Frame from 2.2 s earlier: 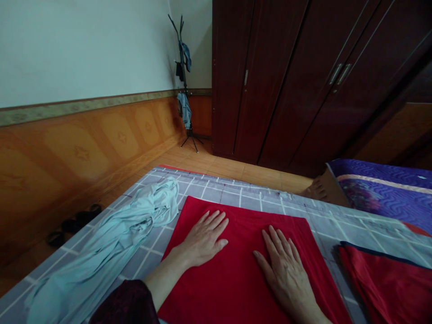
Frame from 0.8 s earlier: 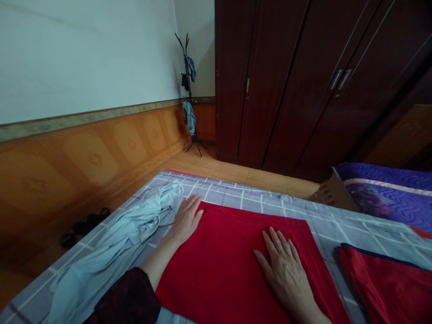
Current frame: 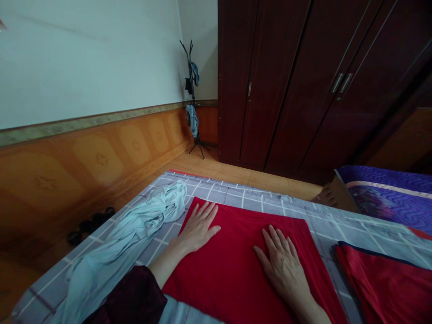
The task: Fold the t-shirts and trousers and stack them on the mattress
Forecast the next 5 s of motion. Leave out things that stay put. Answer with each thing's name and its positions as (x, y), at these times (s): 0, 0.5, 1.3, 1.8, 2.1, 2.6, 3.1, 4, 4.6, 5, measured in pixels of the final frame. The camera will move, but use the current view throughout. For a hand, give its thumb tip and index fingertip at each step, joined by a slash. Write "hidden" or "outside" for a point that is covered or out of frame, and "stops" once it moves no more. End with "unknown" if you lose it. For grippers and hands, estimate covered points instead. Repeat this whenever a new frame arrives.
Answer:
left hand: (220, 229)/(219, 209) (213, 232)/(214, 212) (180, 286)/(190, 251) outside/(245, 276) (189, 285)/(192, 248) (220, 259)/(220, 229) (247, 240)/(246, 221) (244, 240)/(245, 222) unknown
right hand: (256, 249)/(264, 231) (256, 248)/(264, 231) (257, 248)/(264, 231) (258, 248)/(264, 231) (257, 247)/(264, 231) (257, 248)/(263, 231) (257, 248)/(263, 231) (274, 232)/(289, 223) (281, 230)/(298, 222) (240, 251)/(254, 232)

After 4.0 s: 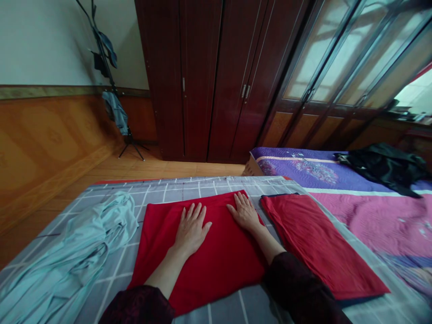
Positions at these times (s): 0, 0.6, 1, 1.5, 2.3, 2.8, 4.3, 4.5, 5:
right hand: (228, 206)/(235, 195) (231, 202)/(240, 192) (208, 234)/(214, 213) (275, 247)/(269, 235) (294, 260)/(294, 268) (280, 253)/(283, 260) (224, 307)/(223, 262) outside/(240, 275) (235, 305)/(238, 260)

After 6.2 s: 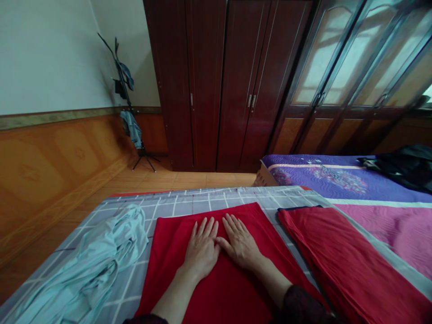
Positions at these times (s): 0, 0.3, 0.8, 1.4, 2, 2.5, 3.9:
left hand: (221, 241)/(219, 223) (205, 230)/(199, 215) (232, 247)/(222, 224) (211, 242)/(202, 223) (227, 303)/(220, 259) outside/(186, 277) (131, 262)/(136, 246)
right hand: (218, 239)/(223, 219) (243, 225)/(251, 210) (235, 235)/(235, 218) (235, 236)/(237, 218) (213, 271)/(212, 245) (242, 312)/(233, 276) unknown

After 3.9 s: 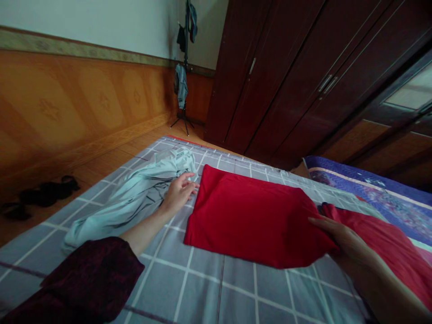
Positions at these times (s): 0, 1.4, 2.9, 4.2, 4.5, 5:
left hand: (197, 183)/(196, 175) (201, 203)/(207, 188) (216, 241)/(226, 213) (267, 288)/(286, 262) (264, 276)/(286, 262) (264, 268)/(282, 261)

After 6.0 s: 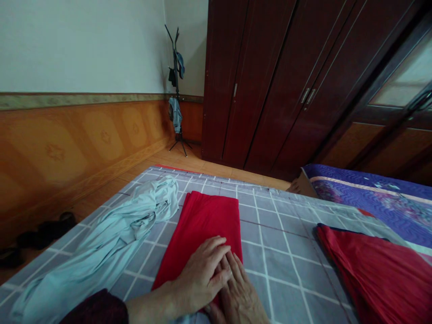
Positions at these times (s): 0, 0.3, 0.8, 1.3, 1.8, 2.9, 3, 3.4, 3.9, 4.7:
left hand: (229, 273)/(233, 251) (260, 290)/(256, 245) (220, 213)/(219, 198) (211, 214)/(209, 200) (212, 211)/(207, 197) (229, 231)/(226, 210) (235, 231)/(233, 210) (202, 212)/(198, 199) (184, 278)/(190, 246) (168, 274)/(160, 282)
right hand: (206, 304)/(214, 261) (207, 310)/(209, 270) (206, 306)/(213, 260) (198, 313)/(216, 258) (201, 313)/(213, 259) (203, 310)/(213, 260) (203, 310)/(213, 260) (203, 311)/(214, 260) outside/(201, 281) (241, 267)/(242, 238)

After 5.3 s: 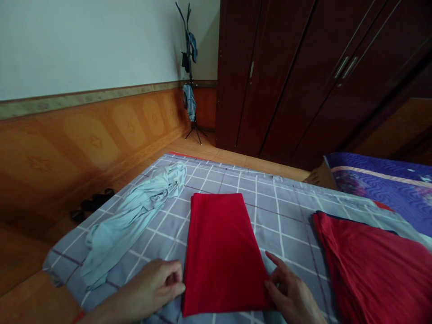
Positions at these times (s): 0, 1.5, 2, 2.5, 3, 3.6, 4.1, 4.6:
red t-shirt: (222, 249) (227, 241) (376, 317) (395, 322) (369, 305) stops
left hand: (187, 288)/(184, 291) (221, 209)/(215, 205) (337, 222)/(323, 208) (362, 239)/(364, 233) (367, 234)/(376, 226) (383, 276)/(377, 247) (365, 255)/(351, 231) (367, 257)/(350, 231)
right hand: (266, 276)/(262, 252) (282, 309)/(257, 274) unknown

